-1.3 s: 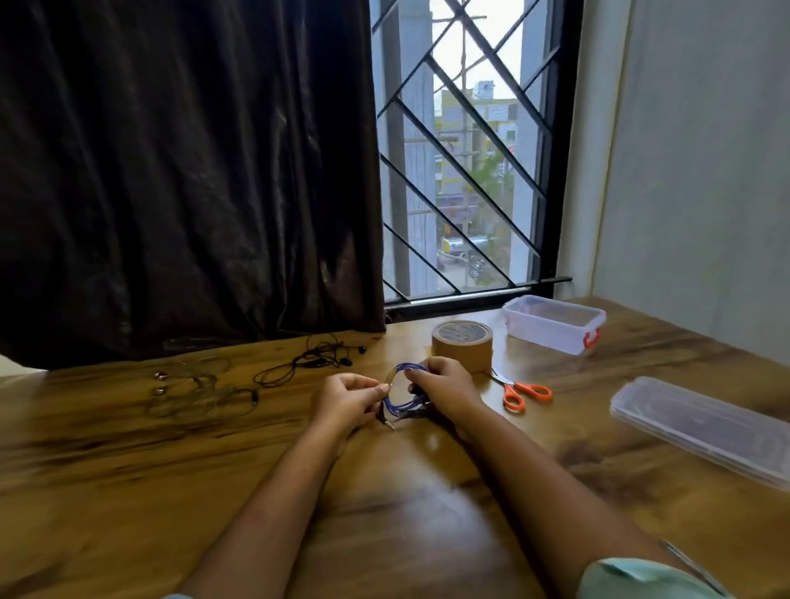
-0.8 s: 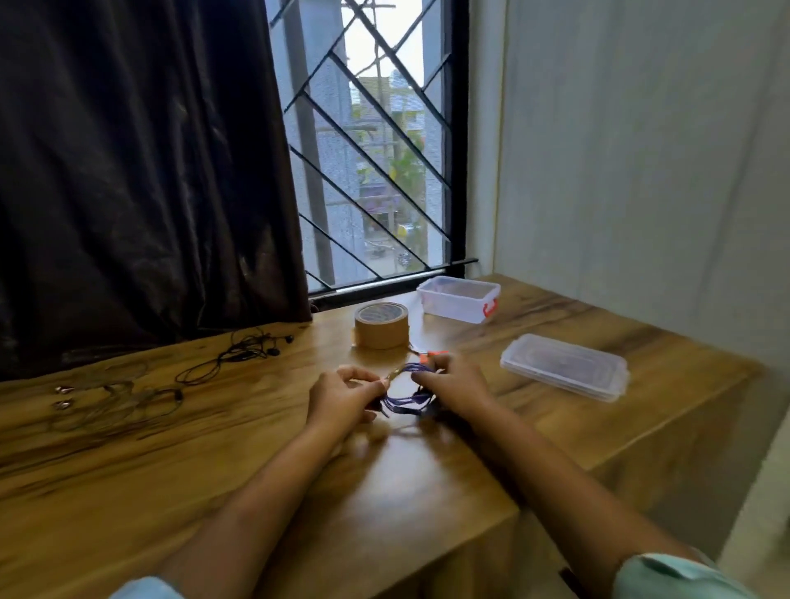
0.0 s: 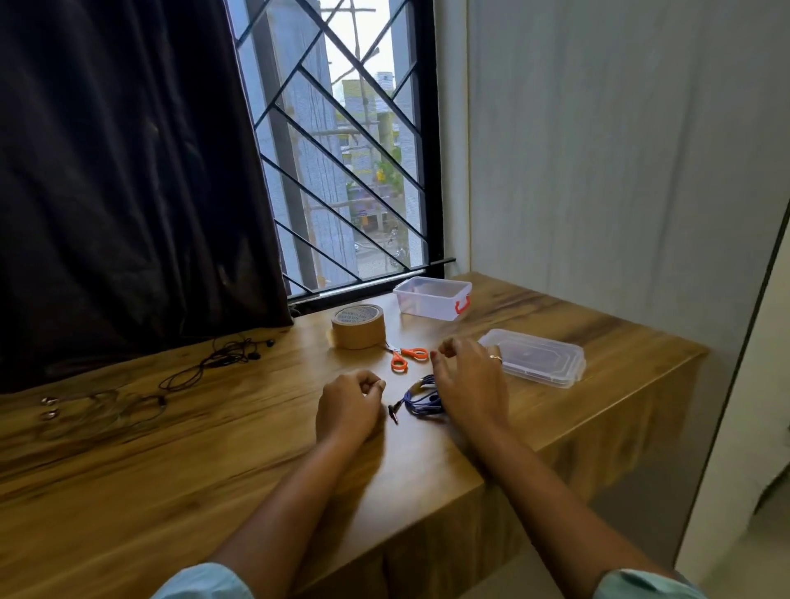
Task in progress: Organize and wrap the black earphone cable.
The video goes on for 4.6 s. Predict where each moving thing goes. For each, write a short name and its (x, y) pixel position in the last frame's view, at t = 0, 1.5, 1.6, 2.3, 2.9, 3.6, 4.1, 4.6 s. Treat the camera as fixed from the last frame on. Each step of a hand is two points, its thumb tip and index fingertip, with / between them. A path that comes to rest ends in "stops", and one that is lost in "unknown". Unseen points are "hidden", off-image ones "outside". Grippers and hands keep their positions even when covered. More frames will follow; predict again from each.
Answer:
black earphone cable: (222, 357) (214, 359) (219, 364) (220, 376) (233, 384) (232, 374) (222, 387) (236, 387)
left hand: (381, 379)/(383, 381) (196, 382)/(194, 362) (209, 387)/(210, 363) (164, 355)/(173, 351) (196, 377)/(176, 369) (249, 368)/(211, 321) (149, 353)/(159, 353) (220, 359)/(225, 345)
right hand: (438, 350)/(441, 350) (225, 383)/(212, 385) (229, 382)/(216, 389) (297, 356)/(269, 345) (281, 357)/(275, 312) (230, 344)/(224, 360) (280, 317)/(267, 330) (219, 354)/(205, 338)

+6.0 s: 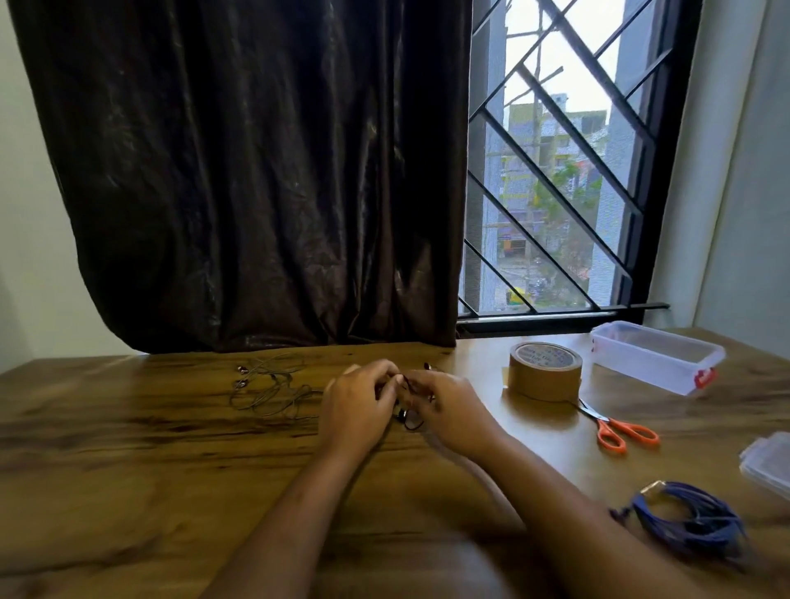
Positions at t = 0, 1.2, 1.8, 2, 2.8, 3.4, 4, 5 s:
black earphone cable: (407, 409) (405, 425) (423, 420) (423, 422) (403, 427) (402, 416) (415, 423) (397, 428)
left hand: (398, 372)/(401, 376) (402, 369)/(415, 382) (353, 361)/(368, 337) (308, 355)/(318, 343) (414, 378)/(421, 370) (329, 347)/(362, 341) (377, 382)/(373, 379) (348, 355)/(352, 351)
right hand: (406, 396)/(395, 389) (442, 341)/(424, 343) (441, 377)/(433, 376) (436, 378)/(441, 395) (423, 377)/(401, 360) (447, 362)/(434, 350) (438, 352)/(426, 349) (446, 352)/(444, 360)

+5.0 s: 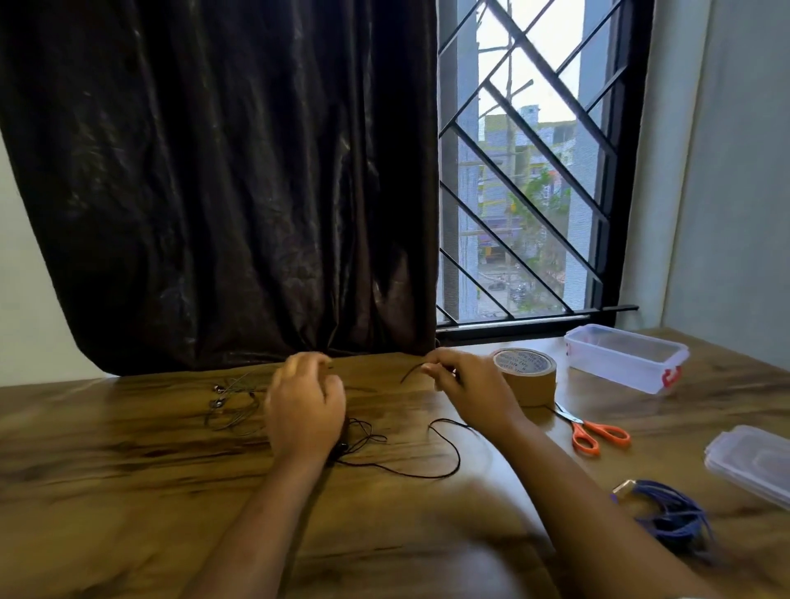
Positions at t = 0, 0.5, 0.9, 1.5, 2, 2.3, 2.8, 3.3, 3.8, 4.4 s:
black earphone cable: (377, 442) (346, 436) (360, 428) (371, 415) (393, 444) (402, 461) (397, 443) (376, 447) (397, 435) (406, 435)
left hand: (325, 370)/(330, 366) (280, 347)/(294, 344) (300, 347)/(312, 357) (291, 343)/(301, 349) (399, 383)/(411, 411) (403, 385)/(402, 353) (367, 358)/(380, 347) (353, 379)/(368, 361) (392, 356)/(424, 350) (406, 391)/(423, 394)
right hand: (423, 363)/(422, 371) (429, 359)/(431, 364) (402, 374)/(419, 392) (446, 363)/(443, 365) (439, 379)/(415, 367) (414, 383)/(400, 385) (422, 361)/(426, 370) (366, 411)/(367, 419) (415, 361)/(417, 378) (412, 399)/(412, 396)

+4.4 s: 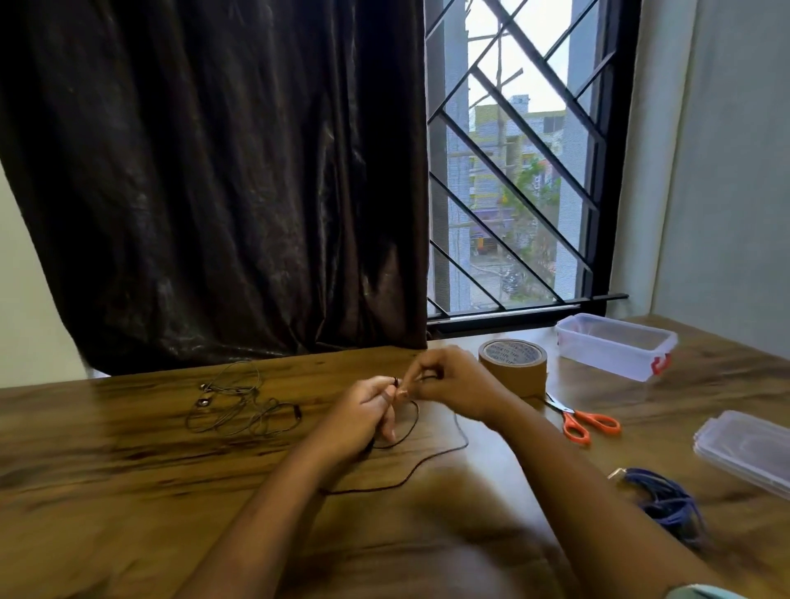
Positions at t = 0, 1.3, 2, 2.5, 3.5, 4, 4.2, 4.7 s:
black earphone cable: (395, 430) (410, 416) (390, 410) (390, 394) (378, 370) (366, 372) (366, 370) (372, 388)
left hand: (394, 386)/(412, 388) (403, 366)/(437, 365) (380, 377)/(403, 378) (383, 349)/(417, 339) (377, 364)/(372, 386) (352, 354)/(347, 354) (350, 353)/(341, 337) (351, 354)/(373, 359)
right hand: (400, 394)/(400, 390) (429, 326)/(421, 344) (387, 371)/(389, 385) (403, 369)/(400, 384) (419, 361)/(418, 362) (412, 408)/(413, 391) (407, 396)/(410, 392) (381, 417)/(400, 406)

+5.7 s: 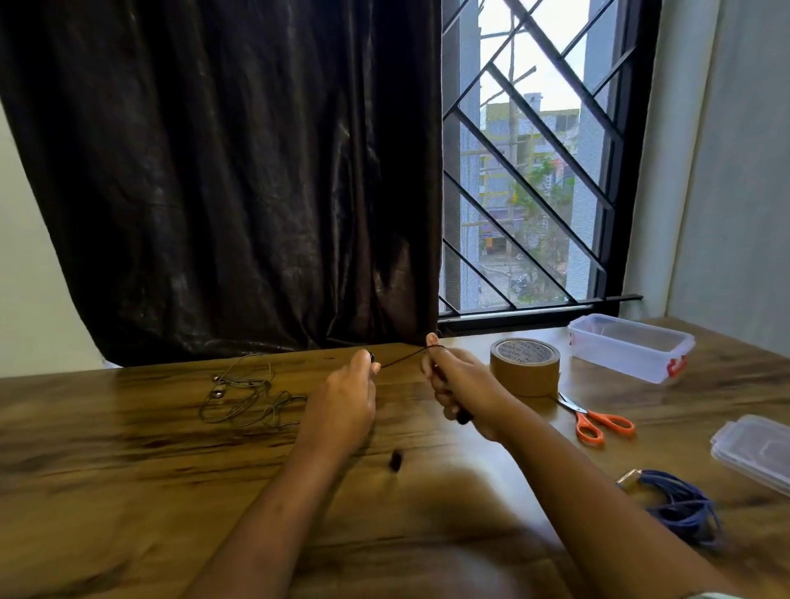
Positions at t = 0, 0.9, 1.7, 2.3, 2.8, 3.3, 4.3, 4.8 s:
black earphone cable: (385, 366) (388, 414) (354, 379) (385, 379) (348, 360) (377, 377) (380, 380) (380, 384)
left hand: (372, 363)/(372, 373) (374, 340)/(393, 356) (351, 336)/(362, 317) (388, 350)/(426, 347) (332, 333)/(344, 311) (374, 351)/(393, 334) (384, 353)/(409, 354) (378, 356)/(398, 338)
right hand: (428, 336)/(430, 373) (369, 412)/(362, 391) (363, 408)/(368, 428) (416, 353)/(410, 366) (375, 397)/(367, 411) (387, 368)/(383, 356) (389, 370)/(387, 349) (389, 370)/(384, 372)

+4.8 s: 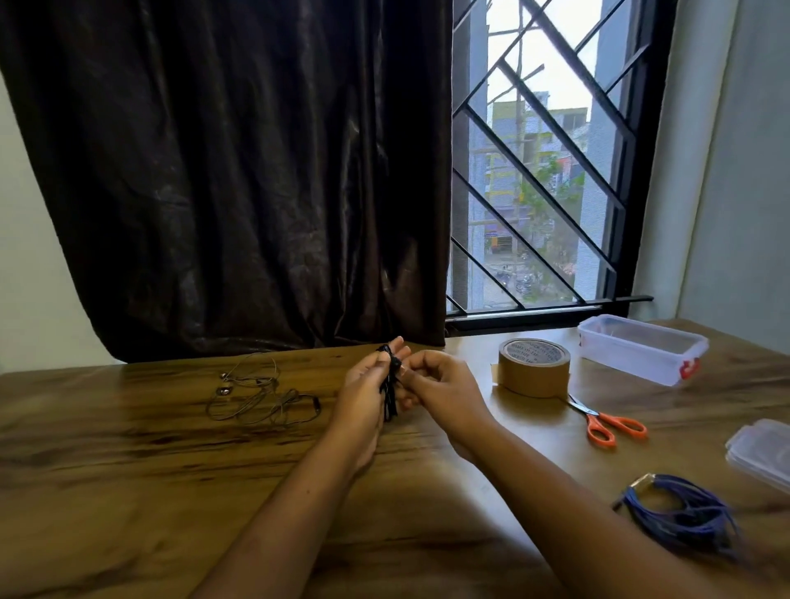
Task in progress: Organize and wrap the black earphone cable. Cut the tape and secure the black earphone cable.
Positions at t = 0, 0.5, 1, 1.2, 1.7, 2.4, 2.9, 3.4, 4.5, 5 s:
black earphone cable: (389, 383) (385, 386) (388, 382) (396, 390) (403, 388) (407, 426) (416, 432) stops
brown tape roll: (533, 367) (533, 367) (533, 367) (533, 367) (533, 367) (533, 367) (533, 367) (533, 367) (424, 371) (428, 365)
left hand: (387, 355)/(407, 337) (375, 366)/(393, 358) (383, 353)/(414, 346) (394, 356)/(427, 356) (390, 357)/(409, 367) (383, 401)/(378, 408) (396, 395)/(393, 392) (420, 390)/(424, 391) (390, 367)/(385, 359) (396, 368)/(397, 372)
right hand: (398, 369)/(393, 372) (395, 386)/(381, 377) (386, 372)/(385, 369) (391, 381)/(386, 376) (395, 387)/(394, 375) (422, 410)/(418, 410) (425, 408)/(418, 411) (543, 381)/(537, 361) (427, 387)/(423, 360) (434, 375)/(431, 347)

